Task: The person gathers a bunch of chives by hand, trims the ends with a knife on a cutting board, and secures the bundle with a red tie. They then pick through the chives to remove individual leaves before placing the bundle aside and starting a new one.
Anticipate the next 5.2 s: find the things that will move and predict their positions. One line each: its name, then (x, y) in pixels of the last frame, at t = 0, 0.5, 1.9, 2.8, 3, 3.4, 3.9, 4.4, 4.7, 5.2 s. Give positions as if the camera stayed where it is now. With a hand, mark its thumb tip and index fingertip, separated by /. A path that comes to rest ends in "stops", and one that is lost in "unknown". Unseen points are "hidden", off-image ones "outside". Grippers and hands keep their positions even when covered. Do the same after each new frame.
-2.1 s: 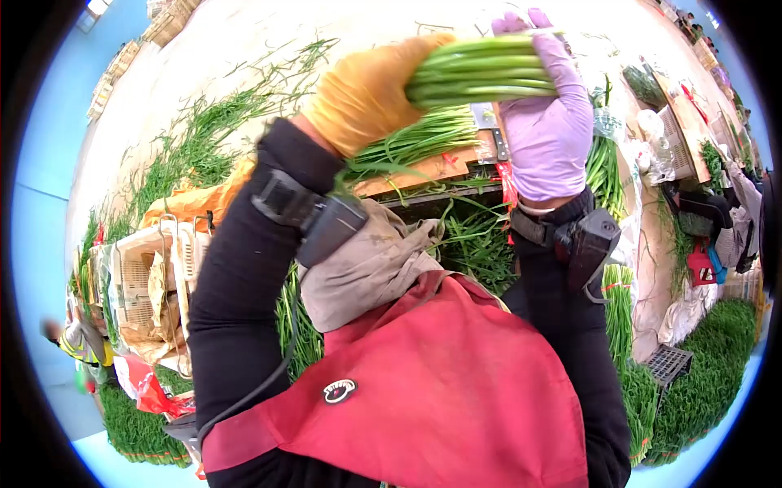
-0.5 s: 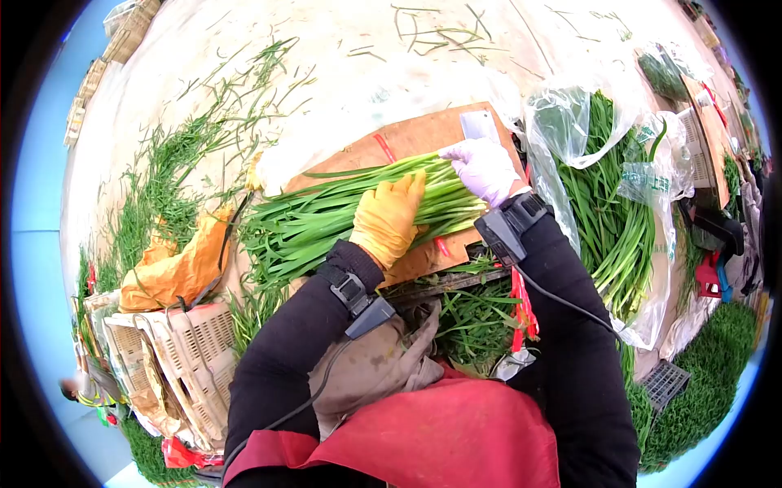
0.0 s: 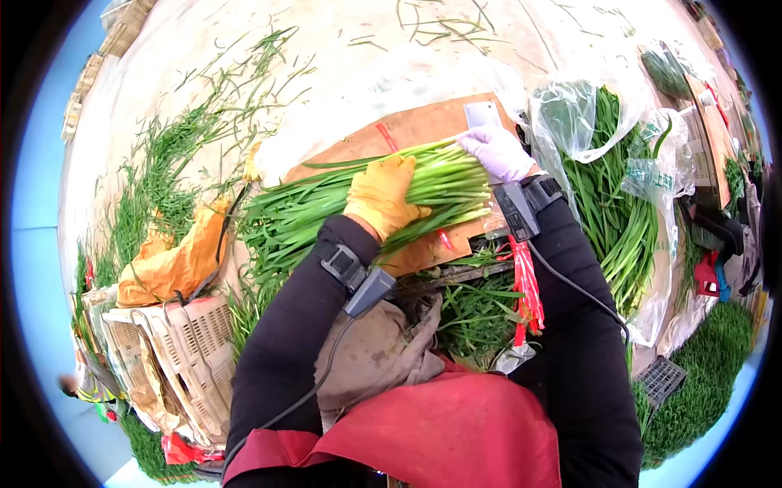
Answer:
bunch of green chives: (360, 201) (364, 206) (337, 198) (347, 202) (350, 200) (348, 200) (347, 202) (347, 203) (349, 204) (353, 208)
red tie: (445, 239) (446, 238) (390, 138) (429, 204) (427, 202) (415, 172) (433, 204) (421, 181) (419, 180) (427, 189)
left hand: (423, 207)/(412, 158) (430, 227)/(419, 147) (422, 193)/(401, 154) (422, 201)/(401, 151) (421, 202)/(403, 155) (425, 210)/(401, 154) (428, 218)/(403, 165) (419, 230)/(405, 171) (422, 222)/(404, 167) (426, 228)/(405, 165)
right hand: (465, 142)/(462, 141) (459, 253)/(457, 233) (385, 132)/(383, 123) (415, 178)/(415, 173) (422, 188)/(422, 174) (419, 191)/(413, 182) (430, 223)/(434, 211) (424, 209)/(424, 203) (423, 206)/(421, 202) (422, 214)/(423, 208)

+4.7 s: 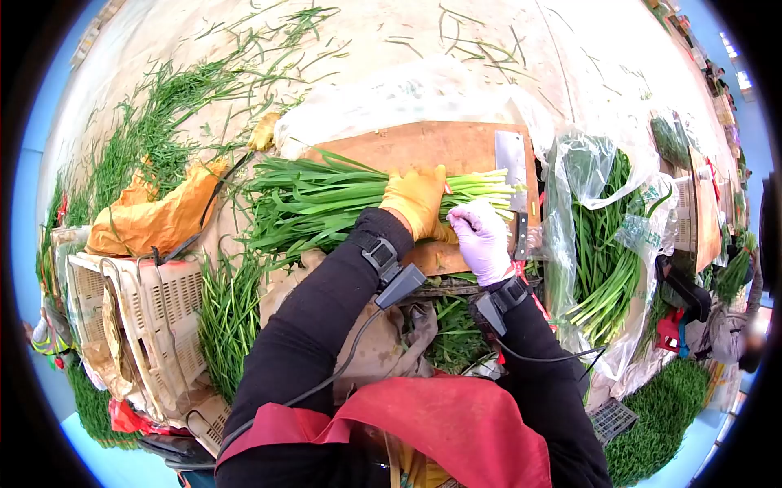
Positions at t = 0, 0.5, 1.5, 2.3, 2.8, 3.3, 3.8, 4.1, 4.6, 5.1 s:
red tie: (447, 192) (450, 201) (448, 196) (446, 205) (444, 204) (443, 208) (441, 207) (442, 208) (446, 225) (447, 217)
left hand: (444, 231)/(437, 176) (446, 238)/(439, 174) (444, 215)/(442, 178) (439, 206)/(435, 188) (438, 204)/(433, 188) (435, 206)/(437, 174) (442, 214)/(438, 179) (444, 215)/(444, 172) (445, 213)/(443, 206) (449, 194)/(446, 195)
right hand: (452, 217)/(453, 213) (445, 224)/(447, 219) (450, 201)/(449, 191) (446, 215)/(448, 195) (444, 217)/(450, 204) (439, 218)/(443, 217) (449, 217)/(444, 204) (446, 223)/(448, 216) (450, 221)/(453, 217) (449, 217)/(454, 217)

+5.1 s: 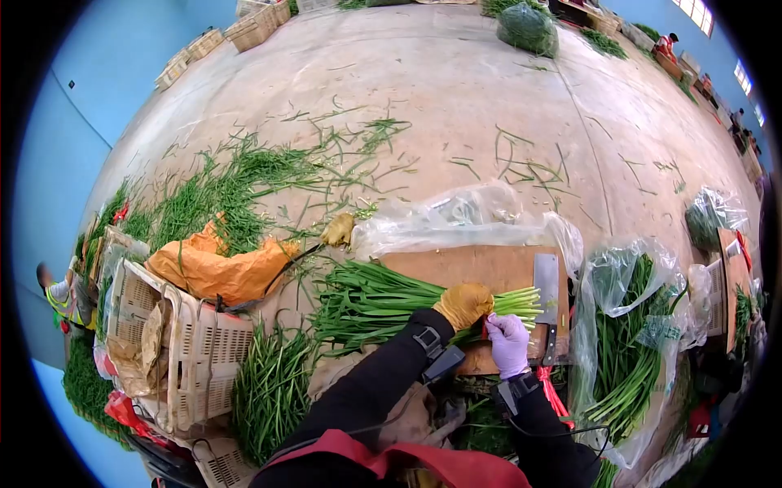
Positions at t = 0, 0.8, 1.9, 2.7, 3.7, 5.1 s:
red tie: (486, 325) (486, 325) (482, 308) stops
left hand: (489, 307)/(488, 307) (488, 304)/(487, 305) (470, 294)/(469, 286) (484, 307)/(483, 307) (477, 327)/(486, 323) (479, 314)/(492, 304)
right hand: (487, 325)/(492, 325) (486, 318)/(496, 322) (475, 323)/(480, 326) (477, 323)/(480, 326) (476, 332)/(478, 332) (474, 328)/(474, 322)

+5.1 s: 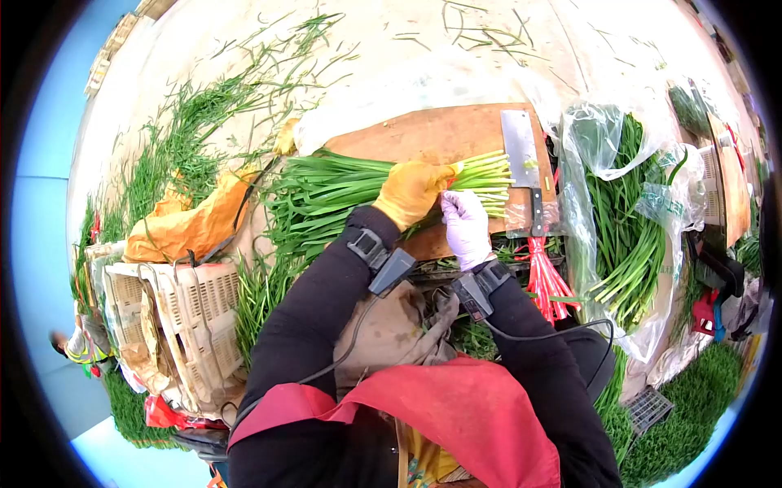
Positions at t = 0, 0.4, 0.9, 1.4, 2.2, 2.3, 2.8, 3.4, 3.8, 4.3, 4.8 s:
bunch of green chives: (379, 192) (379, 192) (379, 192) (398, 189) (397, 191) (395, 190) (396, 190) (389, 189) (382, 181) (373, 182) (352, 190)
red tie: (450, 178) (447, 195) (448, 178) hidden hidden hidden hidden hidden hidden hidden hidden
cleaver with black handle: (522, 156) (522, 156) (522, 156) (524, 156) (526, 196) (521, 202) (514, 203) (493, 174) (496, 194) (512, 251) (520, 226)
left hand: (443, 185)/(457, 170) (439, 197)/(448, 191) (439, 169)/(441, 162) (489, 217)/(486, 144) (484, 209)/(476, 171) (483, 208)/(476, 172) (483, 209)/(475, 174) (481, 205)/(476, 173) (480, 196)/(470, 163) (468, 192)/(456, 152) (446, 203)/(433, 150)
right hand: (443, 202)/(441, 196) (460, 185)/(458, 173) (448, 198)/(449, 200) (538, 200)/(549, 175) (532, 245)/(536, 222) (525, 248)/(530, 227) (520, 248)/(525, 240) (501, 217)/(506, 214) (504, 233)/(508, 230) (517, 286)/(514, 284) (490, 246)/(492, 243)

